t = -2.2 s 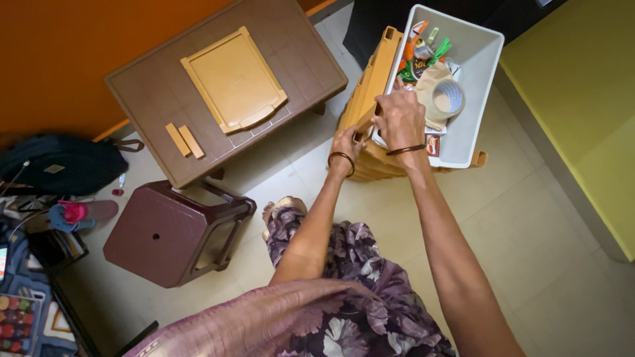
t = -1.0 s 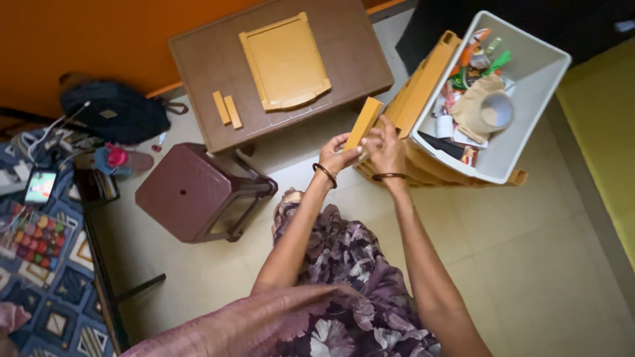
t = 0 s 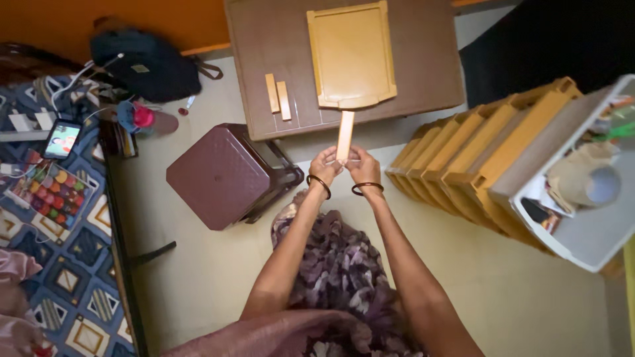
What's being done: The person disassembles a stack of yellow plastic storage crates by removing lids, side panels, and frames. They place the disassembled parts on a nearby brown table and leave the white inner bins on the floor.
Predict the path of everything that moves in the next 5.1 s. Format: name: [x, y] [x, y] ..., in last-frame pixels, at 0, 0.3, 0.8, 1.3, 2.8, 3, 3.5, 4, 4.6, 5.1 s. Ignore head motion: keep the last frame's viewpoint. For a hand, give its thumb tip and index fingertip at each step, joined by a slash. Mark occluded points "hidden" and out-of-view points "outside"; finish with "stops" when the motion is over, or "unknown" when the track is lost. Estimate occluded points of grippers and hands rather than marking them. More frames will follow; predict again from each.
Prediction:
yellow plastic corner post: [345, 136] [311, 131] [289, 126] [287, 116] [286, 79] stops
yellow plastic corner post: [624, 280] [624, 280] [624, 280] [624, 280] [624, 280] [624, 280] [624, 280] [603, 281] [598, 284] [600, 286]
left hand: [342, 161]/[336, 148] [305, 150]/[300, 140] [279, 129]/[283, 125] [280, 128]/[273, 118] [438, 205]/[440, 195] [474, 219]/[477, 208] [550, 261]/[567, 257] [532, 242]/[542, 244] stops
right hand: [346, 161]/[351, 146] [306, 146]/[310, 133] [287, 134]/[289, 128] [290, 124]/[289, 114] [440, 205]/[445, 197] [476, 218]/[483, 210] [574, 268]/[586, 262] [567, 261]/[589, 252] [560, 263]/[579, 254] [571, 264]/[580, 254]

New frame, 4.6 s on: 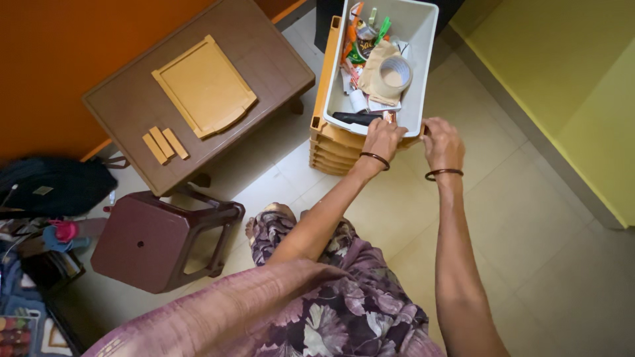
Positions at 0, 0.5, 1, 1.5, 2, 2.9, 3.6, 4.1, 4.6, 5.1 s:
yellow plastic corner post: [422, 131] [423, 131] [420, 129] [435, 110] [408, 118] [213, 149] [143, 178] [132, 188] [130, 185] [131, 169]
left hand: [396, 136]/[405, 132] [396, 136]/[405, 132] [396, 137]/[403, 132] [395, 137]/[402, 132] [397, 146]/[397, 115] [228, 164]/[227, 158] [161, 191]/[162, 187] [141, 197]/[137, 195] [136, 198]/[133, 194] [147, 192]/[146, 188]
right hand: [422, 138]/[425, 120] [427, 133]/[425, 120] [418, 136]/[423, 118] [439, 114]/[451, 95] [412, 106]/[423, 87] [228, 163]/[226, 156] [153, 189]/[155, 183] [159, 195]/[156, 189] [173, 188]/[172, 183] [186, 175]/[185, 169]

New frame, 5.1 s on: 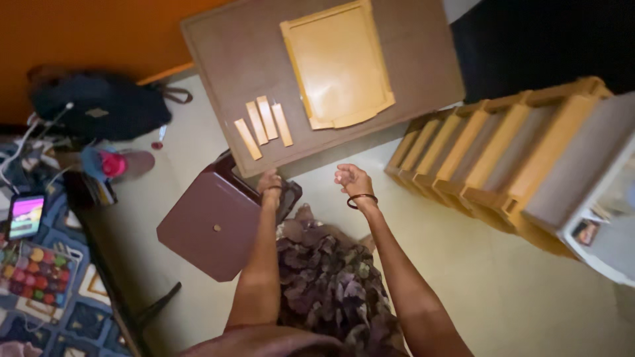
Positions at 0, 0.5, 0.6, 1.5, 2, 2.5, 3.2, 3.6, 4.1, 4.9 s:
white bin with tape roll and clutter: [607, 223] [607, 223] [607, 223] outside outside outside outside [552, 175] [428, 188] [261, 227]
left hand: [278, 169]/[276, 162] [384, 200]/[384, 192] [398, 205]/[397, 194] [526, 182]/[520, 174] [536, 189]/[521, 176] [535, 194]/[526, 182] [514, 211]/[504, 194] [443, 213]/[431, 197] [371, 235]/[359, 224] [259, 280]/[249, 272]
right hand: [341, 178]/[339, 168] [416, 202]/[418, 191] [431, 207]/[433, 197] [580, 238]/[577, 231] [610, 246]/[591, 241] [623, 251]/[614, 252] outside [571, 244]/[564, 246] [480, 239]/[477, 242] [330, 262]/[334, 261]

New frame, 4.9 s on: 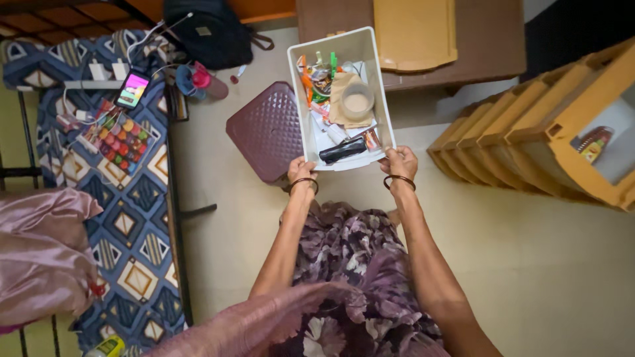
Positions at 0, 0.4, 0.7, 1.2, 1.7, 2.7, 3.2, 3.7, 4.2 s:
white bin with tape roll and clutter: [340, 98] [288, 107] [268, 108] [260, 108] [260, 113] [268, 113] [271, 77] stops
left hand: [314, 162]/[306, 155] [274, 167]/[267, 162] [258, 165]/[252, 161] [251, 164]/[244, 161] [257, 166]/[248, 162] [301, 144]/[279, 141] [376, 132]/[358, 121] [447, 125]/[433, 112] [477, 113]/[468, 100]
right hand: [388, 149]/[391, 150] [336, 142]/[338, 144] [315, 138]/[317, 139] [303, 136]/[306, 137] [307, 144]/[309, 142] [389, 155]/[391, 147] [462, 171]/[466, 165] [510, 185]/[515, 178] [538, 184]/[547, 178]

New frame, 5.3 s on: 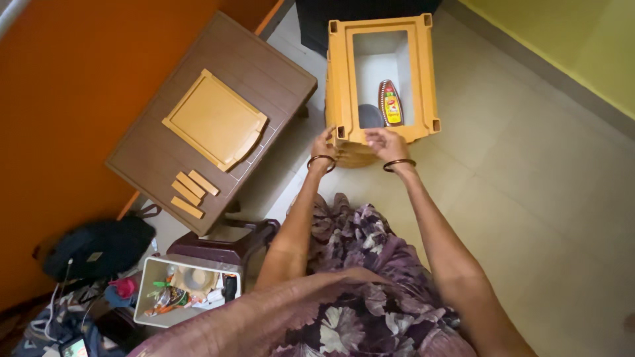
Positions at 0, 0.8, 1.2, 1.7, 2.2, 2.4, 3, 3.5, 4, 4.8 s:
left hand: [333, 144]/[333, 122] [341, 147]/[340, 135] [340, 146]/[339, 146] [344, 144]/[337, 144] [340, 146]/[332, 139] [318, 146]/[312, 132] [407, 136]/[409, 114] [402, 132]/[404, 118] [396, 123]/[386, 106] [345, 120]/[322, 115]
right hand: [370, 142]/[367, 130] [344, 147]/[338, 140] [342, 146]/[335, 136] [337, 152]/[332, 143] [350, 146]/[346, 137] [411, 127]/[406, 115] [428, 120]/[428, 120] [430, 120]/[431, 117] [428, 124]/[429, 120] [422, 75]/[421, 74]

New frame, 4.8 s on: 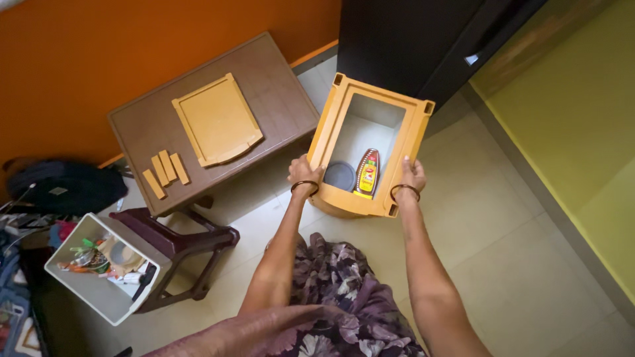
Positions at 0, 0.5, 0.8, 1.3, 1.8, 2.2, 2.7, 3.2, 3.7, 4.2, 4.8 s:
yellow rectangular crate frame: [365, 146] [367, 140] [369, 143] [367, 149] [363, 146] [368, 151] [374, 140] [382, 122] [376, 127] [379, 128] [358, 125]
left hand: [324, 167]/[307, 155] [324, 162]/[310, 148] [326, 163]/[313, 150] [325, 169]/[313, 158] [312, 184]/[306, 174] [317, 186]/[311, 176] [315, 177]/[310, 167] [316, 166]/[313, 156] [306, 160]/[305, 156] [300, 148]/[307, 141] [291, 181]/[292, 157]
right hand: [408, 156]/[409, 155] [404, 163]/[410, 159] [403, 173]/[410, 166] [397, 190]/[398, 188] [395, 202]/[401, 198] [398, 204]/[404, 200] [411, 198]/[418, 191] [423, 190]/[430, 178] [421, 190]/[423, 180] [427, 190]/[425, 184] [414, 188]/[412, 176]

